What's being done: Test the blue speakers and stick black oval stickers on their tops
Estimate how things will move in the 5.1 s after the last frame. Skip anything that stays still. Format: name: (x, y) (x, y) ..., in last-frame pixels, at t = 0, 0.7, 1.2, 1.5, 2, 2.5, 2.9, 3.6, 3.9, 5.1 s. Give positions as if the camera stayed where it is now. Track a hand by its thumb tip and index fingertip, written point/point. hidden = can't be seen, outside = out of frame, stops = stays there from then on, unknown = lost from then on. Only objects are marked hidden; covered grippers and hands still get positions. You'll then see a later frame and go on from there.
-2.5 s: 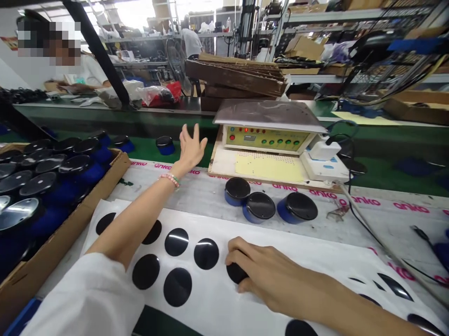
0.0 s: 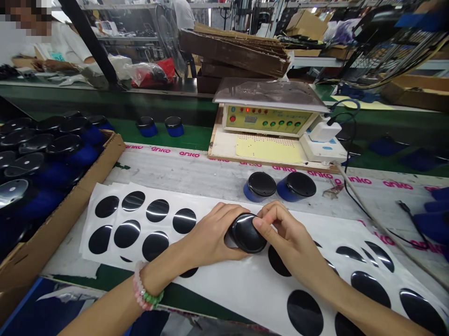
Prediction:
blue speaker with black top: (245, 233) (245, 230) (198, 163) stops
blue speaker with black top: (260, 187) (260, 187) (260, 187) (264, 196) (280, 227) (283, 229) (283, 230) (236, 170) stops
blue speaker with black top: (297, 187) (297, 187) (297, 187) (297, 187) (297, 187) (297, 187) (297, 187) (297, 187) (302, 185) (316, 238)
black oval sticker: (248, 232) (248, 229) (198, 159) stops
black oval sticker: (279, 260) (279, 260) (285, 262) (291, 263) (330, 223) (295, 228) (293, 229) (237, 166) stops
black oval sticker: (322, 274) (322, 274) (322, 274) (322, 274) (322, 274) (322, 274) (322, 274) (322, 274) (320, 279) (328, 238)
left hand: (252, 253)/(253, 220) (250, 245)/(250, 211) (275, 210)/(264, 169) (275, 210)/(269, 180) (294, 249)/(296, 201) (294, 251)/(298, 210) (292, 251)/(300, 211) (254, 186)/(258, 163) (331, 206)/(319, 169) (331, 256)/(333, 218)
right hand: (258, 219)/(266, 232) (265, 216)/(292, 227) (297, 269)/(279, 264) (295, 267)/(284, 262) (347, 204)/(345, 220) (309, 209)/(315, 225) (306, 212)/(313, 226) (355, 261)/(344, 257) (351, 291)/(325, 278) (371, 233)/(370, 249)

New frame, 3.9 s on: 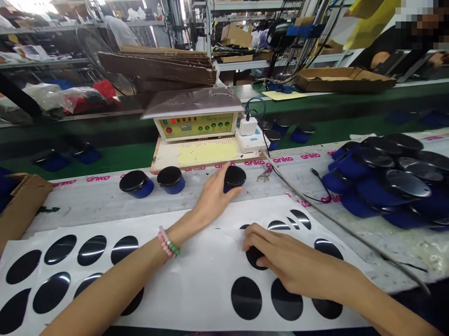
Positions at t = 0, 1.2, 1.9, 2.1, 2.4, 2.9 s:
blue speaker with black top: (234, 178) (248, 222) (245, 222) (246, 223) (245, 224) (241, 219)
black oval sticker: (256, 258) (251, 219) (247, 220) (247, 220) (247, 221) (242, 218)
left hand: (246, 192)/(233, 163) (251, 235)/(244, 203) (254, 233)/(245, 203) (254, 233)/(246, 204) (255, 235)/(246, 205) (251, 237)/(239, 204)
right hand: (269, 260)/(248, 257) (263, 208)/(266, 220) (256, 208)/(262, 218) (257, 208)/(264, 219) (255, 211)/(264, 222) (266, 205)/(272, 210)

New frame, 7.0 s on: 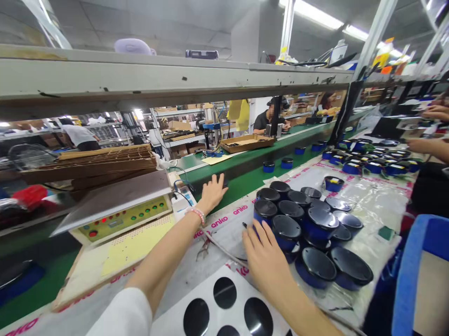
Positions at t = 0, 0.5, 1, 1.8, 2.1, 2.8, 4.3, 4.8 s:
blue speaker with black top: hidden (140, 276) (81, 315) (90, 327) outside outside outside outside
left hand: (227, 187)/(223, 174) (135, 295)/(144, 258) outside/(64, 294) outside/(54, 302) outside outside/(1, 330) outside/(73, 308) outside
right hand: (255, 250)/(244, 235) (234, 229)/(230, 234) outside/(36, 332) (94, 335)/outside outside outside outside outside

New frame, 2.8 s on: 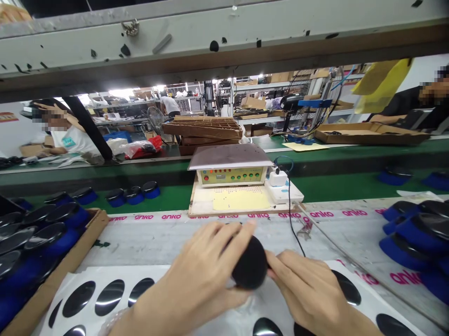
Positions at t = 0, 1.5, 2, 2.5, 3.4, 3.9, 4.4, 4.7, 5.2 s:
blue speaker with black top: (247, 262) (191, 232) stops
blue speaker with black top: hidden (245, 246) (255, 247) (249, 243) (223, 234) stops
blue speaker with black top: hidden hidden hidden hidden outside (422, 229) (394, 260) (399, 281) (405, 286)
left hand: (240, 257)/(249, 216) (262, 255)/(245, 224) (251, 262)/(279, 267) (245, 259)/(263, 264) outside outside/(427, 216) outside/(401, 234) outside/(430, 253) outside
right hand: (278, 264)/(264, 250) (277, 257)/(289, 280) (275, 258)/(269, 266) (270, 261)/(259, 262) unknown

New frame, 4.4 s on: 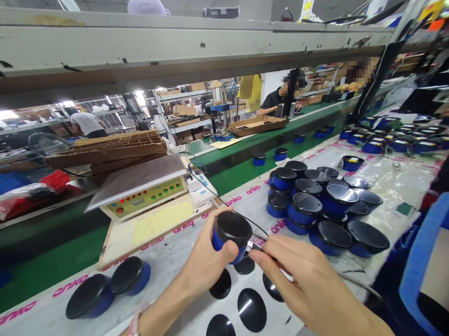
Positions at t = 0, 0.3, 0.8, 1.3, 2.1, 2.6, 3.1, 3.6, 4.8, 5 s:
blue speaker with black top: (231, 236) (234, 252) (233, 255) (230, 264) (159, 250) stops
blue speaker with black top: (305, 208) (305, 208) (305, 208) (305, 208) (309, 207) (222, 238) (217, 241) (227, 247) (180, 234) (180, 234)
blue speaker with black top: hidden hidden hidden hidden hidden (274, 203) (274, 203) (274, 203) (270, 197) (252, 215)
left hand: (241, 248)/(233, 213) (250, 279)/(234, 226) (239, 277)/(251, 274) (239, 285)/(247, 274) (340, 233)/(303, 185) (208, 215)/(222, 211) (236, 251)/(216, 220) (226, 266)/(240, 257) (280, 204)/(267, 186) (247, 214)/(245, 195)
right hand: (257, 253)/(269, 277) (252, 263)/(255, 281) (252, 276)/(240, 278) (250, 286)/(237, 285) (271, 327)/outside (252, 234)/(264, 255) (240, 245)/(248, 262) (245, 255)/(242, 265) unknown

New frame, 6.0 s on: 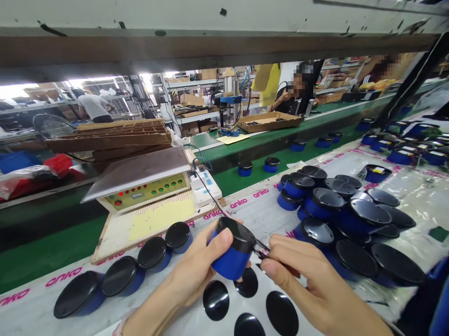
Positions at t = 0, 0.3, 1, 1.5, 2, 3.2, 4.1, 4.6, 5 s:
blue speaker with black top: (232, 248) (233, 247) (239, 247) (229, 248) (201, 230) stops
blue speaker with black top: (245, 168) (245, 168) (245, 168) (245, 168) (242, 168) (200, 266) (201, 278) (194, 288) (185, 289)
left hand: (231, 229)/(239, 224) (259, 270)/(238, 228) (240, 265)/(257, 267) (222, 254)/(231, 221) (248, 177)/(243, 161) (195, 224)/(218, 230) (231, 297)/(244, 272) (217, 298)/(242, 301) (215, 288)/(237, 294)
right hand: (263, 262)/(280, 286) (262, 261)/(272, 282) (256, 262)/(245, 261) (255, 261)/(248, 261) (268, 274)/(261, 276) (237, 264)/(251, 289) (252, 275)/(240, 281) (248, 290)/(246, 303) (247, 291)/(240, 298)

